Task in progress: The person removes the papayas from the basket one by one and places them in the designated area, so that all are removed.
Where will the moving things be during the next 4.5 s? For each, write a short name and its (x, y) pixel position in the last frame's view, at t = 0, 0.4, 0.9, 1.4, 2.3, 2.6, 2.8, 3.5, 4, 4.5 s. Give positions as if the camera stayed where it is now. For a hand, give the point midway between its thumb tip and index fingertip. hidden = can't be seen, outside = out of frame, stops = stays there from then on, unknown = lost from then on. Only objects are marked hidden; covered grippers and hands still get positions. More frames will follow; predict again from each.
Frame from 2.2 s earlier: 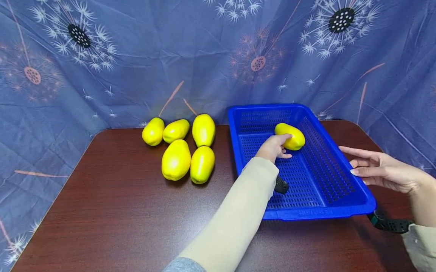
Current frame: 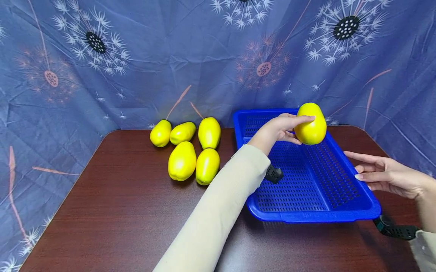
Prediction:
yellow papaya: (311, 124) (308, 121) (306, 119) (285, 117) (249, 129) (237, 136) (226, 137) (184, 140) (161, 145) (154, 157)
left hand: (313, 121) (310, 118) (307, 114) (285, 111) (248, 123) (235, 129) (224, 129) (181, 135) (160, 142) (152, 152)

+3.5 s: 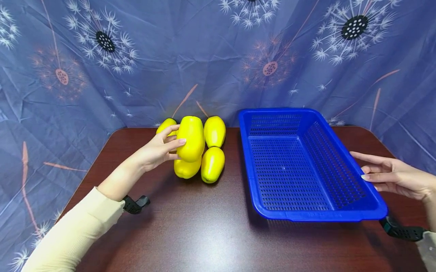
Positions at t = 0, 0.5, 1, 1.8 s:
yellow papaya: (190, 138) (168, 144) (160, 155) (164, 159)
left hand: (187, 134) (167, 140) (158, 150) (164, 154)

